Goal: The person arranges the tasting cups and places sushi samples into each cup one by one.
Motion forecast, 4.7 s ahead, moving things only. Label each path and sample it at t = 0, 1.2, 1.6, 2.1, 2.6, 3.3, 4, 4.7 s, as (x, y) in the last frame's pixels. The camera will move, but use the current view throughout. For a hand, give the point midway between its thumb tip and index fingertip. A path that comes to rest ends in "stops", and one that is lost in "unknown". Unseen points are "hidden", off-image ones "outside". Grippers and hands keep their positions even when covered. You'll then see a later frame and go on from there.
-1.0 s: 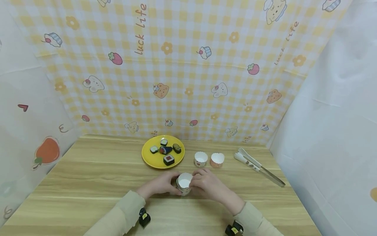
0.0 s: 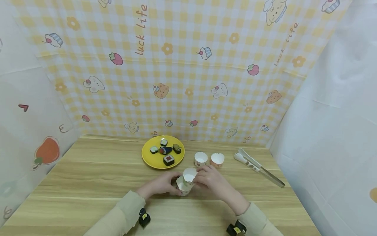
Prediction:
white paper cup with green pattern: (190, 176) (214, 164) (220, 160) (229, 159) (233, 159) stops
right hand: (192, 185) (213, 170) (220, 167) (228, 165) stops

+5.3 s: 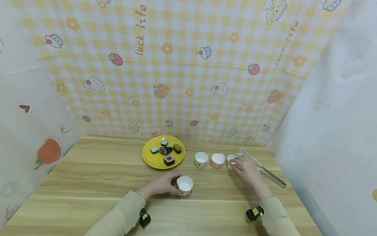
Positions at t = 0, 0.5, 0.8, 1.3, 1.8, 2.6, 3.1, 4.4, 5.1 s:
right hand: (229, 164) (224, 165) (220, 167) (212, 171) (204, 180) (191, 190) (189, 193) (188, 193) (191, 190)

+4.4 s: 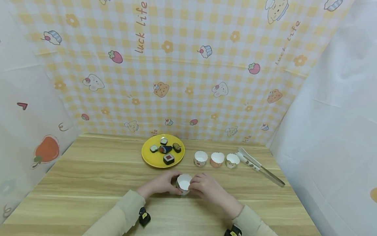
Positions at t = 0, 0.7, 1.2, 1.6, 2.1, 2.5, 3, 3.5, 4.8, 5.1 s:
white paper cup with peach pattern: (184, 183) (187, 180) (191, 176) (195, 174) (200, 172) (202, 172) stops
right hand: (188, 192) (190, 189) (195, 185) (198, 181) (202, 179) (204, 179) (204, 181) (204, 182) (199, 181) (195, 183)

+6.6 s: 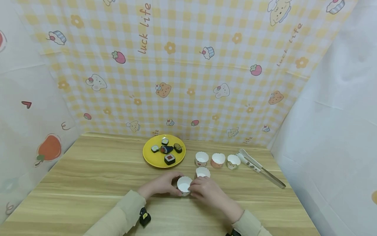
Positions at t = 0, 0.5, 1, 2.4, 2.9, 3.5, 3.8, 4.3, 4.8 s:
white patterned paper cup: (184, 186) (184, 186) (185, 186) (203, 174) (212, 170) (221, 168) (222, 170) (222, 172) (220, 174)
left hand: (183, 188) (182, 189) (182, 188) (160, 168) (146, 159) (141, 157) (142, 158) stops
right hand: (188, 194) (187, 195) (188, 194) (207, 182) (214, 178) (222, 175) (223, 177) (223, 178) (222, 181)

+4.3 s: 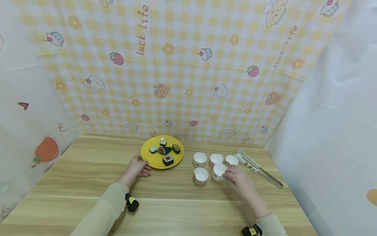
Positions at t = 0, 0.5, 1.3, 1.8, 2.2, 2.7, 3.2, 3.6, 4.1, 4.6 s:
right hand: (221, 178) (220, 181) (219, 182) (224, 179) (229, 175) (236, 172) (248, 166) (255, 168) (258, 170) (258, 171)

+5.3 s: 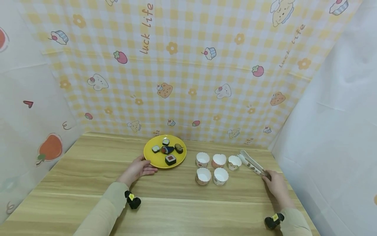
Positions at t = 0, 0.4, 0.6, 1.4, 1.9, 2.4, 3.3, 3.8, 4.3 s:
metal tongs with white tips: (261, 169) (261, 170) (261, 169) (261, 165) (257, 161) (251, 157) (238, 156) (229, 160) (218, 161)
right hand: (264, 176) (264, 176) (264, 175) (265, 170) (262, 167) (256, 164) (244, 163) (234, 166) (223, 168)

